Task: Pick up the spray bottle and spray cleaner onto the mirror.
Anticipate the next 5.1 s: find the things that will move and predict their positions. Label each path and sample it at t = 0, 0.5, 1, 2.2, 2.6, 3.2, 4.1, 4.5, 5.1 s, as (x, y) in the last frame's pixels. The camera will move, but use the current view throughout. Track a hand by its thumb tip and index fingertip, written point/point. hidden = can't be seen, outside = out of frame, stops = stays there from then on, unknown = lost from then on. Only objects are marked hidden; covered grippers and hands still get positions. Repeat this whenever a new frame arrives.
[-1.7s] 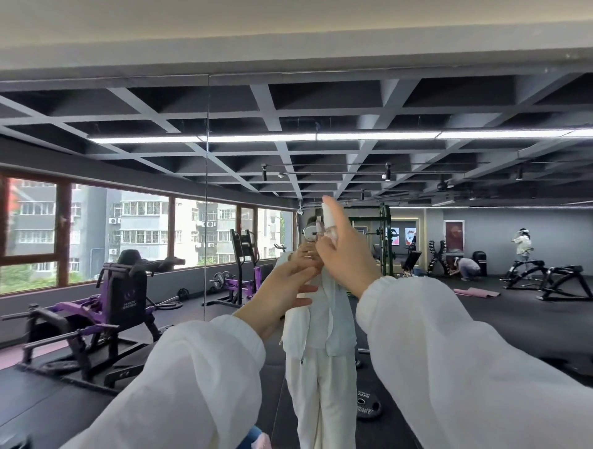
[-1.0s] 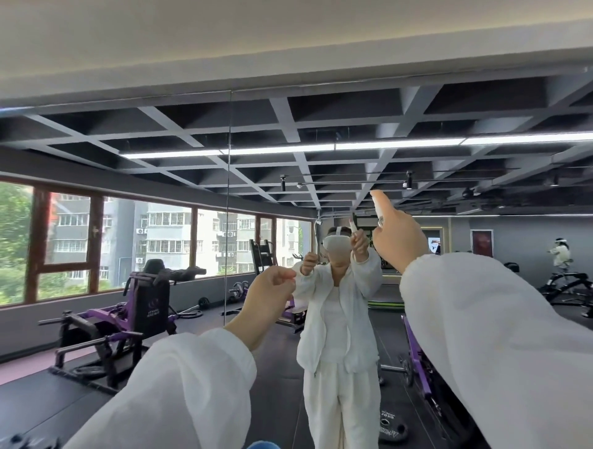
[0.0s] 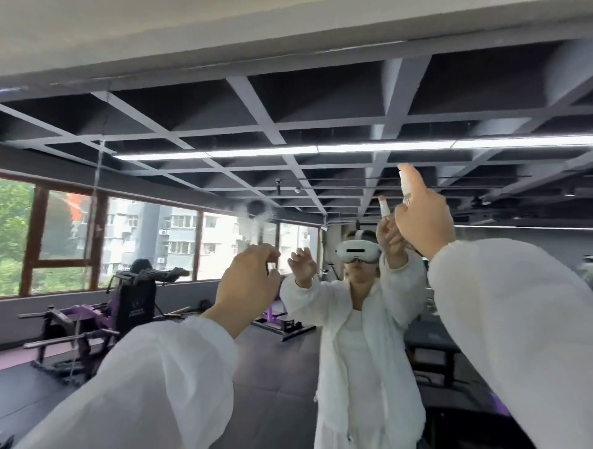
small clear spray bottle with white nozzle: (408, 194) (570, 441) outside hidden hidden outside hidden hidden hidden
left hand: (270, 263)/(278, 247) (406, 365)/(409, 340) outside outside outside outside outside unknown
right hand: (403, 198)/(403, 161) outside/(521, 395) outside unknown

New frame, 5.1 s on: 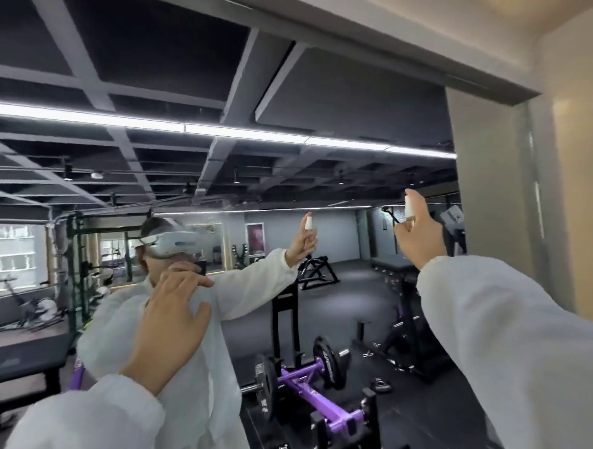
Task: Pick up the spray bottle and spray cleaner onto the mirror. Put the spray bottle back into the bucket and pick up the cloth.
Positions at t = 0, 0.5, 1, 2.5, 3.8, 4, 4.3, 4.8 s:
small clear spray bottle with white nozzle: (410, 217) (494, 200) (554, 284) outside hidden hidden hidden hidden
left hand: (202, 304)/(208, 290) (339, 288)/(338, 280) (394, 303)/(399, 290) unknown
right hand: (405, 224)/(409, 188) (492, 204)/(495, 186) (553, 286)/(553, 280) outside unknown

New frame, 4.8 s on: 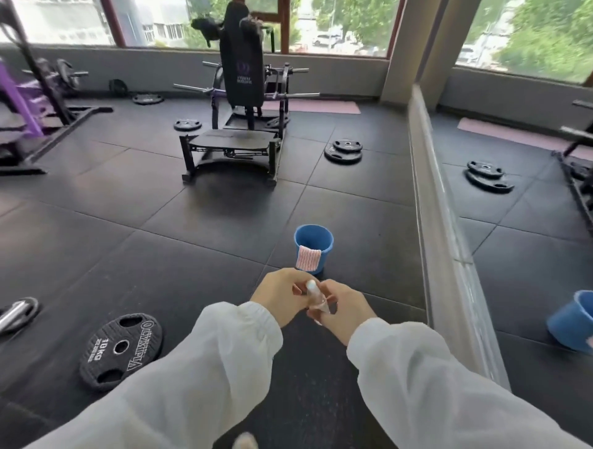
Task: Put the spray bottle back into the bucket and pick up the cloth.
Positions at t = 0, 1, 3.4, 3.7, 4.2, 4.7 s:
small clear spray bottle with white nozzle: (317, 299) (324, 189) hidden hidden hidden hidden
pink and white zigzag cloth: (309, 258) (309, 258) (370, 52) (404, 5) outside outside
left hand: (319, 296)/(321, 288) (314, 181)/(315, 179) (377, 31)/(375, 33) outside outside outside
right hand: (306, 311)/(307, 295) (321, 189)/(322, 188) (386, 43)/(380, 51) outside outside outside

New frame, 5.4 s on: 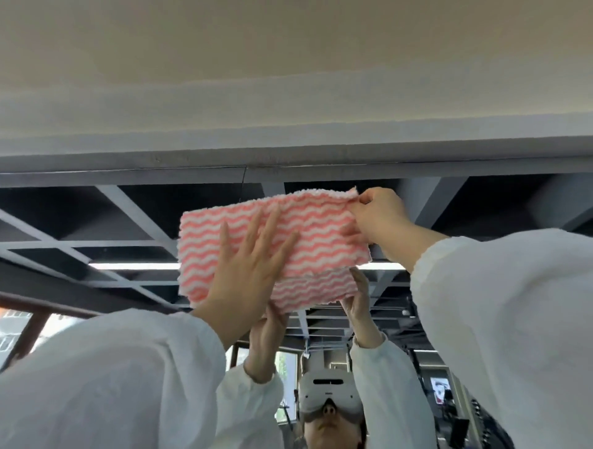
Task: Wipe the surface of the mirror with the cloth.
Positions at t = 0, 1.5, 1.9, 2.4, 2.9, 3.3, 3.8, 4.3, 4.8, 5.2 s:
pink and white zigzag cloth: (274, 243) (300, 181) (392, 187) (440, 210) (343, 224) (282, 250) (303, 282) (488, 347) (452, 377) (297, 391)
left hand: (275, 276)/(297, 218) (299, 182)/(289, 162) (397, 191)/(384, 166) (434, 210)/(431, 184) (332, 228)/(320, 201) (268, 256)/(257, 226) (301, 290)/(290, 254) (491, 361)/(472, 311) (445, 385)/(436, 332) (295, 413)/(276, 363)
right hand: (348, 201)/(346, 206) (304, 191)/(305, 167) (403, 187)/(401, 166) (447, 215)/(453, 189) (343, 231)/(345, 203) (280, 258)/(283, 227) (309, 294)/(313, 254) (500, 367)/(497, 312) (457, 397)/(468, 342) (308, 416)/(311, 363)

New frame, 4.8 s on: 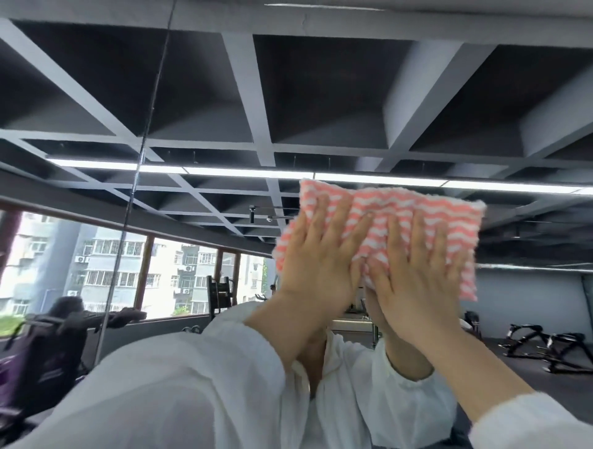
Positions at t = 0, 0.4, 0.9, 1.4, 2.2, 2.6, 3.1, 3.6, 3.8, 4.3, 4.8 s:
pink and white zigzag cloth: (378, 241) (220, 252) (334, 326) (358, 233) (355, 371) (377, 234) (345, 228) (326, 348) (307, 282) (245, 277) (190, 424)
left hand: (369, 248)/(371, 198) (216, 270)/(201, 226) (325, 343)/(315, 294) (355, 245)/(343, 191) (358, 403)/(335, 341) (373, 237)/(377, 190) (342, 237)/(338, 185) (316, 376)/(325, 317) (298, 301)/(300, 256) (227, 291)/(223, 246) (173, 445)/(175, 379)
right hand: (377, 257)/(404, 212) (227, 271)/(240, 229) (347, 339)/(377, 301) (383, 219)/(405, 183) (383, 362)/(402, 319) (398, 220)/(421, 183) (361, 222)/(379, 184) (337, 352)/(361, 306) (315, 278)/(341, 229) (242, 285)/(270, 234) (202, 432)/(213, 364)

